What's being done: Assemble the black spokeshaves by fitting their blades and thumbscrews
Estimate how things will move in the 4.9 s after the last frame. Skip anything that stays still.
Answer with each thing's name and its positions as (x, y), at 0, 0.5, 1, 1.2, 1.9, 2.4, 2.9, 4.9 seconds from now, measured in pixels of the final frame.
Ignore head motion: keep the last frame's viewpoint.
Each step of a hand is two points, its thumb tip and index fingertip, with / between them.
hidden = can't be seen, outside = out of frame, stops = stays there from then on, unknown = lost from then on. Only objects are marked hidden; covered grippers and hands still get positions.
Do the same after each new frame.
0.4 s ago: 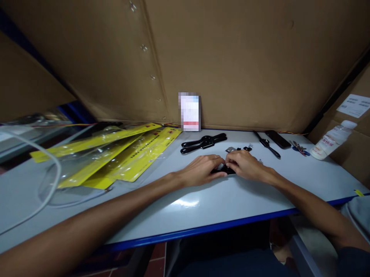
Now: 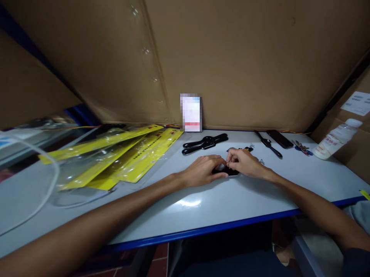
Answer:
left hand: (226, 175)/(220, 171) (227, 175)/(220, 172) (227, 175)/(222, 170) (227, 175)/(222, 170) (227, 175)/(224, 169) (226, 175)/(223, 170) (227, 175)/(223, 170) (227, 175)/(228, 167)
right hand: (229, 165)/(228, 164) (227, 163)/(229, 165) (229, 167)/(232, 169) stops

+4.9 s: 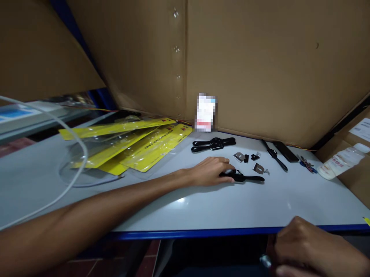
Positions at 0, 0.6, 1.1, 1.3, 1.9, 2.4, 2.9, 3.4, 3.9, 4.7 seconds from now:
black spokeshave: (237, 177) (239, 176) (239, 177) (239, 178) (239, 178) (240, 178) (239, 178) (240, 177) (242, 179) (271, 155)
left hand: (234, 180)/(235, 172) (233, 181)/(232, 174) (233, 181)/(230, 174) (232, 181)/(231, 174) (231, 181)/(231, 174) (232, 182)/(231, 173) (233, 184)/(231, 173) (232, 182)/(230, 176) (232, 182)/(232, 175) (212, 153)/(214, 151)

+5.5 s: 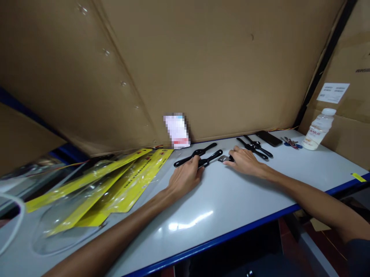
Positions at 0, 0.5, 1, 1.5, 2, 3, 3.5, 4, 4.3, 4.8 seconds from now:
black spokeshave: (203, 162) (211, 169) (223, 184) stops
slotted steel blade: (224, 159) (238, 154) (222, 174) (220, 181) (221, 181) (220, 181) (220, 181) (221, 181) hidden hidden
black cap iron: (231, 158) (231, 158) (231, 158) (231, 158) (231, 158) (243, 153) (241, 152) (223, 174) (222, 180) (221, 181)
left hand: (201, 168)/(200, 165) (207, 174)/(210, 167) (216, 186)/(213, 181) (218, 191)/(206, 186) stops
right hand: (225, 162)/(231, 157) (237, 152)/(241, 152) (222, 170)/(223, 170) (221, 176)/(222, 178) (222, 176)/(221, 179) (243, 157)/(243, 152) (243, 157)/(239, 153) (223, 171)/(225, 172) (221, 177)/(223, 178) (244, 142)/(243, 145)

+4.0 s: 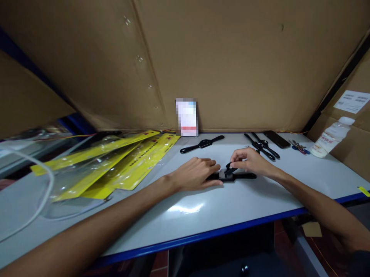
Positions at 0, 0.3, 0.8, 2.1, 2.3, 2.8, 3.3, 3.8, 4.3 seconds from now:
black cap iron: (230, 168) (227, 175) stops
silver thumbscrew: (247, 147) (247, 147) (253, 144) (225, 171) (224, 172) (225, 172) (227, 172) (225, 172) (224, 171)
right hand: (230, 165)/(232, 167) (227, 171)/(228, 173) (253, 140)/(251, 143) (232, 170)/(223, 172) (231, 170)/(222, 173) (224, 171)/(225, 175) (226, 168)/(223, 169) (224, 169)/(231, 174) (224, 168)/(234, 174)

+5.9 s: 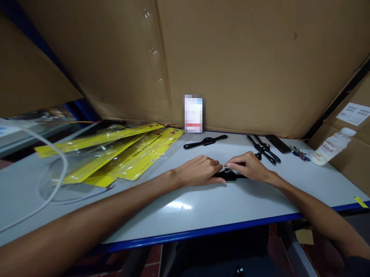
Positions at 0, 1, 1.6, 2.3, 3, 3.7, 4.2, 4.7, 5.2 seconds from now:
black spokeshave: (229, 175) (229, 176) (228, 177) (223, 192) (215, 198) (238, 150) stops
black spokeshave: (209, 141) (209, 141) (209, 141) (207, 144) (211, 146) (207, 145) (205, 145) (233, 173) (232, 175)
slotted steel blade: hidden hidden hidden (254, 165) (254, 165) (254, 165) (252, 163) (255, 158) (240, 164)
black cap iron: (228, 174) (229, 175) (228, 175) (224, 191) (216, 198) (238, 149) stops
silver thumbscrew: (227, 170) (228, 169) (230, 172) (228, 188) (234, 164) (237, 147) stops
left hand: (226, 183)/(215, 175) (227, 184)/(214, 175) (216, 153)/(211, 153) (205, 150)/(208, 143) (219, 173)/(215, 176) (201, 150)/(200, 144) (202, 149)/(199, 149) (225, 173)/(222, 177) (225, 179)/(220, 176)
right hand: (227, 167)/(228, 173) (229, 171)/(227, 170) (229, 184)/(224, 173) (228, 193)/(228, 189) (218, 197)/(219, 189) (254, 153)/(256, 155) (250, 168)/(254, 165) (252, 159)/(254, 157) (238, 165)/(239, 162)

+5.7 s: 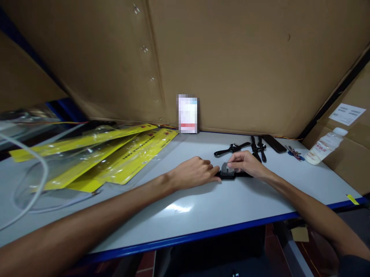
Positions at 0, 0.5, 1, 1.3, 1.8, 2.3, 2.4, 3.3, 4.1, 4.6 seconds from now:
silver thumbscrew: hidden hidden hidden hidden (255, 164) (243, 162) (239, 162) (224, 169) stops
right hand: (226, 166)/(229, 168) (227, 163)/(228, 167) (226, 170)/(228, 173) (245, 145)/(245, 151) (260, 165)/(252, 166) (248, 161)/(242, 165) (242, 159)/(235, 163) (229, 169)/(223, 172) (227, 165)/(223, 165) (224, 170)/(232, 175)

